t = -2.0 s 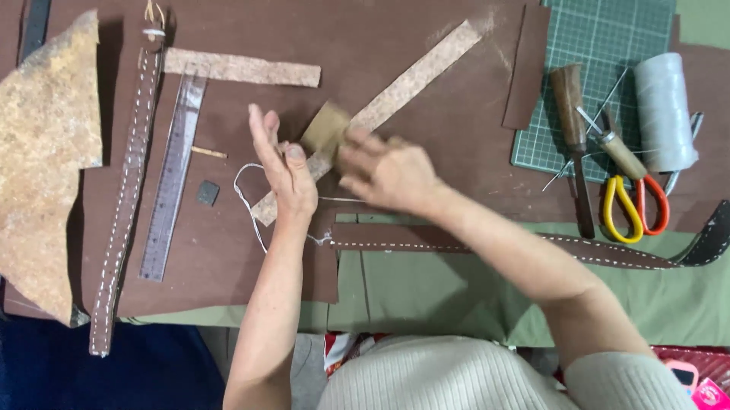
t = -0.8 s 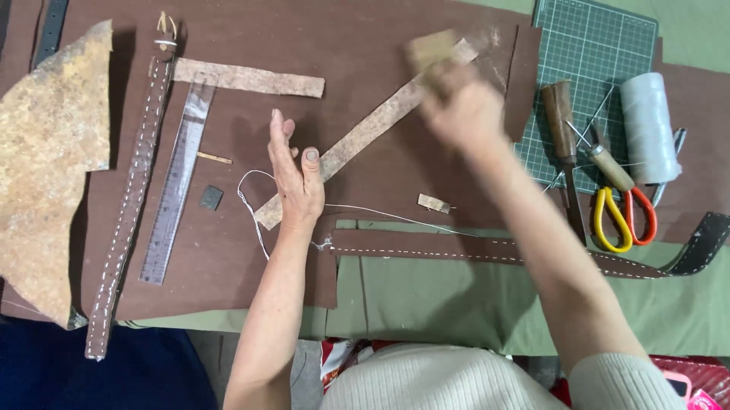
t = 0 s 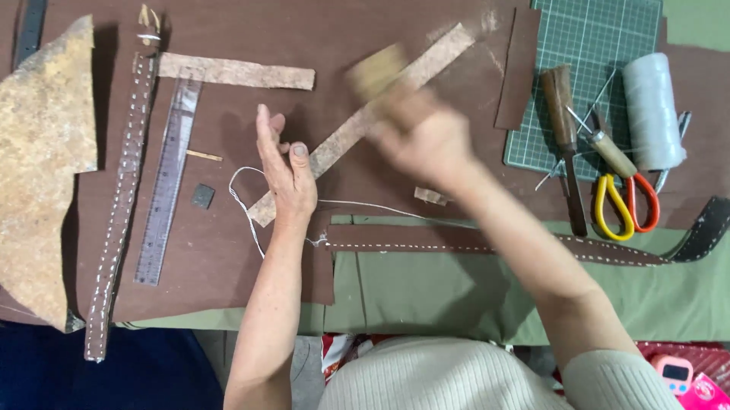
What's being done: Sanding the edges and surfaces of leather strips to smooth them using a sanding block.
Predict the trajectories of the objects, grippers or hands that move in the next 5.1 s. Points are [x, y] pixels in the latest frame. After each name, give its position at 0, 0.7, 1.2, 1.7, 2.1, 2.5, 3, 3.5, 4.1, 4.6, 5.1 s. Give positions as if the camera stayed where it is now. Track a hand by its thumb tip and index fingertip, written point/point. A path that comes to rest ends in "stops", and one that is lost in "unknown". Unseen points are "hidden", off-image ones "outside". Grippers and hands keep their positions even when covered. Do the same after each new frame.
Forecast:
sandpaper sheet: [390, 89] [435, 57] [473, 41] [328, 158] [468, 43] [339, 130] [379, 86] [460, 36] [438, 44] [553, 164] [530, 203]
long tan leather strip: [359, 125] [357, 127] [362, 123] [361, 121] [358, 125] [364, 117] [358, 119] [359, 120] [359, 120] [365, 118] [311, 90]
left hand: [295, 150]/[261, 114] [294, 147]/[260, 112] [292, 149]/[260, 114] [289, 150]/[256, 116] [294, 149]/[259, 114] [289, 147]/[254, 113] [289, 147]/[258, 113] [288, 145]/[258, 113] [289, 143]/[256, 109] [346, 155]/[333, 128] [290, 115]/[289, 103]
right hand: [378, 128]/[385, 100] [411, 92]/[426, 69] [449, 55]/[469, 33] [340, 189]/[339, 156] [444, 53]/[462, 35] [352, 166]/[349, 133] [371, 131]/[380, 101] [444, 48]/[457, 28] [417, 86]/[426, 66] [536, 185]/[554, 154] [510, 222]/[537, 194]

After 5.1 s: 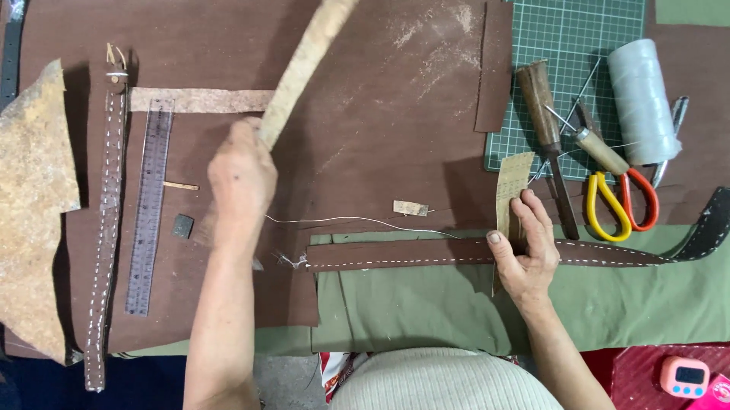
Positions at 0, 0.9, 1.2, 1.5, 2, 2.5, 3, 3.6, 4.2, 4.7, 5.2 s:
sandpaper sheet: [510, 211] [465, 178] [372, 101] [419, 69] [446, 40] [445, 40] [347, 128] [364, 121] [352, 130] [360, 114] [435, 53]
long tan leather strip: [277, 114] [347, 133] [346, 135] [344, 134] [345, 138] [345, 142] [343, 135] [346, 149] [339, 150] [343, 143] [342, 143]
left hand: [258, 141]/[256, 129] [331, 154]/[329, 142] [332, 154]/[327, 141] [331, 156]/[327, 143] [330, 156]/[320, 143] [329, 159]/[326, 145] [333, 158]/[325, 146] [337, 162]/[328, 157] [330, 162]/[329, 151] stops
right hand: [491, 231]/[517, 201] [447, 215]/[466, 178] [376, 137]/[379, 110] [411, 102]/[418, 71] [420, 63]/[438, 39] [419, 70]/[431, 48] [358, 163]/[352, 134] [362, 151]/[370, 112] [365, 162]/[363, 132] [367, 153]/[367, 122] [412, 87]/[431, 58]

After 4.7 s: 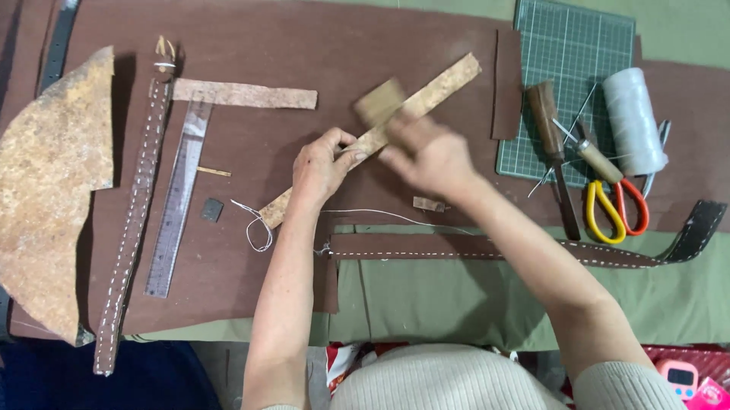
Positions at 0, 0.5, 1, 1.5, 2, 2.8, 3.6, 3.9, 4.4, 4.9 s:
sandpaper sheet: [389, 116] [456, 69] [472, 63] [421, 100] [488, 104] [431, 139] [349, 292] [400, 209] [529, 171] [525, 193]
long tan leather strip: [371, 141] [371, 141] [374, 141] [372, 140] [291, 114] [286, 138] [296, 144] [308, 146] [353, 129] [358, 138]
left hand: [357, 156]/[355, 145] [356, 155]/[353, 148] [358, 154]/[352, 151] [358, 156]/[353, 150] [279, 88]/[279, 86] [323, 121]/[316, 125] [307, 137]/[314, 143] [320, 136]/[328, 145] [387, 151]/[372, 134] [398, 183]/[397, 186]
right hand: [392, 152]/[394, 124] [435, 96]/[452, 74] [446, 90]/[460, 71] [411, 137]/[416, 110] [482, 125]/[488, 89] [423, 161]/[432, 130] [344, 304]/[337, 270] [404, 247]/[400, 196] [514, 187]/[534, 153] [505, 213]/[529, 171]

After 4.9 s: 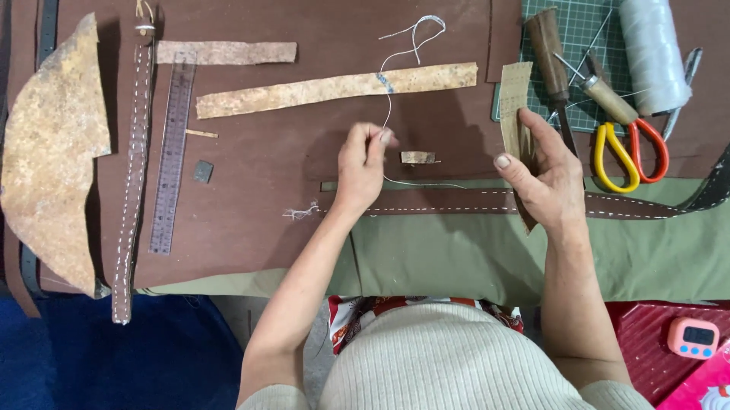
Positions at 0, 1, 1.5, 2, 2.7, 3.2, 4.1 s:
sandpaper sheet: [517, 134] [481, 139] [475, 147] [472, 149] [496, 114] [493, 124] [340, 127]
long tan leather strip: [338, 89] [338, 89] [338, 89] [338, 89] [338, 89] [338, 89] [375, 80]
white thread with needle: [389, 108] [389, 108] [391, 106] [382, 200] [381, 199] [360, 219] [354, 220]
left hand: [384, 135]/[384, 138] [386, 165]/[388, 159] [381, 125]/[380, 121] [352, 254]/[358, 251] [386, 129]/[374, 129] [325, 237]/[335, 223] [321, 147]/[317, 143]
right hand: [494, 158]/[522, 110] [466, 168]/[488, 121] [460, 176]/[483, 128] [457, 173]/[477, 128] [537, 103]/[464, 101] [512, 112]/[468, 109] [354, 153]/[346, 124]

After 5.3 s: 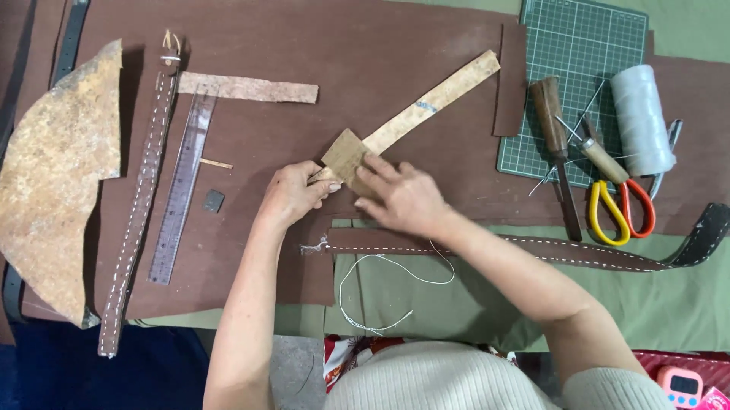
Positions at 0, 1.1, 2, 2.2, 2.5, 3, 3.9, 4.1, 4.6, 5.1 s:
sandpaper sheet: [356, 166] [399, 115] [557, 149] [558, 195] [543, 210] [523, 203] [513, 199] [512, 204] [472, 148] [421, 59]
long tan leather strip: [394, 130] [389, 130] [395, 158] [401, 170] [395, 174] [399, 170] [330, 181] stops
short tan leather strip: [249, 89] [249, 89] [249, 89] [249, 89] [249, 89] [249, 89] [247, 63] [290, 68] [381, 77] [392, 91]
left hand: [334, 187]/[330, 181] [330, 187]/[327, 179] [335, 211]/[327, 211] [332, 226]/[327, 225] [326, 231]/[323, 228] [319, 212]/[321, 211] [297, 72]/[297, 53] outside [335, 91]/[324, 94] [338, 101]/[336, 90]
right hand: [364, 198]/[361, 169] [400, 153]/[401, 131] [561, 164]/[565, 128] [557, 212]/[564, 180] [539, 230]/[549, 202] [520, 221]/[532, 194] [501, 223]/[521, 192] [499, 226]/[520, 195] [456, 173]/[470, 137] [411, 90]/[416, 67]

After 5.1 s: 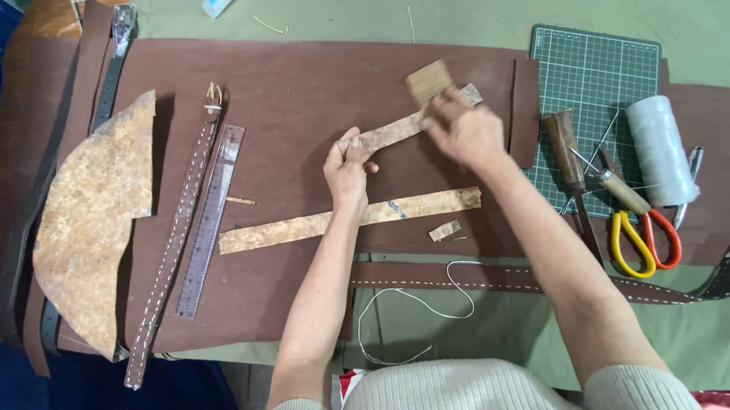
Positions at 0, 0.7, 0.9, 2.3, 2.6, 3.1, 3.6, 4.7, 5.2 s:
sandpaper sheet: [437, 97] [482, 76] [394, 126] [405, 118] [480, 69] [473, 63] [458, 73] [439, 91] [409, 118]
short tan leather strip: [408, 128] [413, 120] [417, 117] [426, 112] [423, 115] [419, 111] [417, 117] [425, 112] [432, 109]
left hand: [357, 140]/[354, 129] [359, 142]/[358, 127] [361, 141]/[359, 127] [370, 146]/[376, 136] stops
right hand: [427, 126]/[432, 104] [457, 101]/[470, 83] [403, 146]/[406, 127] [407, 150]/[407, 127] [457, 92]/[476, 77] [459, 94]/[469, 74] [446, 104]/[456, 86] [436, 126]/[443, 107] [406, 151]/[411, 126]

